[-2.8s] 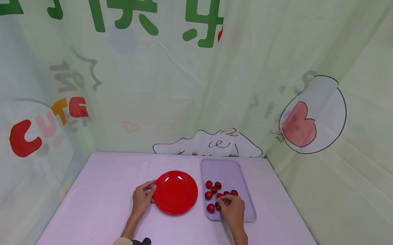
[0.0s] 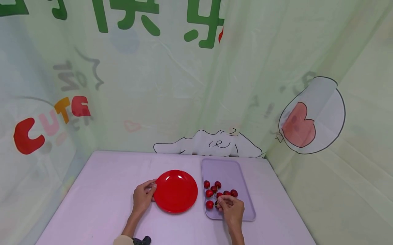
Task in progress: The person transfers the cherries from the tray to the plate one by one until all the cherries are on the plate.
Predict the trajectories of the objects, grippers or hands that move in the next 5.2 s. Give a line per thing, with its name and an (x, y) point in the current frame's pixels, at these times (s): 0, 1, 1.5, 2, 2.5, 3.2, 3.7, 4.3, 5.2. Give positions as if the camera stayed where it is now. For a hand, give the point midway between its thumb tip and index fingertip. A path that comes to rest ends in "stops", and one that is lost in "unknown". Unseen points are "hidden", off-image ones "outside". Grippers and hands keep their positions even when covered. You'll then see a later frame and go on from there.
pair of red cherries with joined stems: (209, 199) (208, 198) (206, 198) (204, 197) (204, 197) (201, 197) (199, 196) (198, 196) (195, 195)
right hand: (228, 197) (226, 197) (224, 196) (223, 195) (222, 195) (219, 195) (217, 195) (216, 194) (213, 194)

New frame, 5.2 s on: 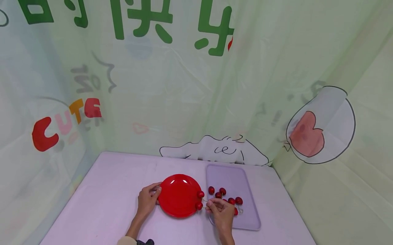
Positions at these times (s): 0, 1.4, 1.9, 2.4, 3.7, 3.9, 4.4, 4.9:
pair of red cherries with joined stems: (200, 200) (195, 200) (193, 200) (191, 200) (188, 199) (188, 200) (185, 199) (183, 199)
right hand: (218, 200) (214, 199) (212, 198) (209, 197) (207, 197) (206, 198) (204, 197) (201, 197)

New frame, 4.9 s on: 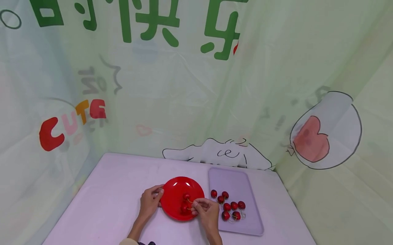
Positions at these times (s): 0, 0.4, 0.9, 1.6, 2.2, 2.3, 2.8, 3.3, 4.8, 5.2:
pair of red cherries with joined stems: (185, 201) (183, 201) (178, 200) (174, 202) (172, 201) (172, 201) (170, 201) (170, 200) (173, 200) (173, 200)
right hand: (203, 200) (200, 199) (195, 197) (191, 197) (189, 196) (189, 196) (188, 197) (188, 198) (194, 199) (203, 195)

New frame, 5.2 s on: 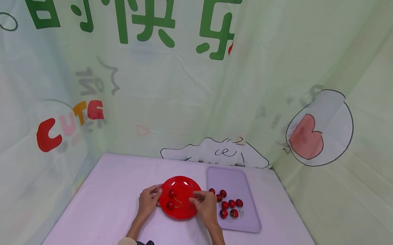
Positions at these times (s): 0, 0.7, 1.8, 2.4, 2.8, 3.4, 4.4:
right hand: (201, 194) (218, 195) (241, 202) (246, 209) (245, 213) (242, 213) (242, 212)

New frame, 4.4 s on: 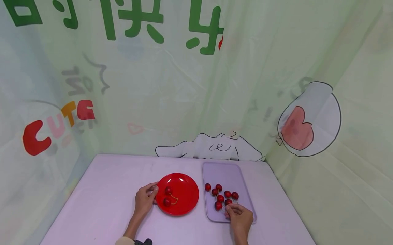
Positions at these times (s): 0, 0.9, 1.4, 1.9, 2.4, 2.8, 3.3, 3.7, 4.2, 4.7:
pair of red cherries with joined stems: (219, 202) (218, 202) (218, 201) (217, 199) (215, 198) (213, 198) (209, 198) (207, 198) (205, 198) (201, 197)
right hand: (237, 205) (236, 204) (235, 203) (234, 202) (232, 201) (230, 201) (226, 201) (225, 200) (222, 201) (218, 200)

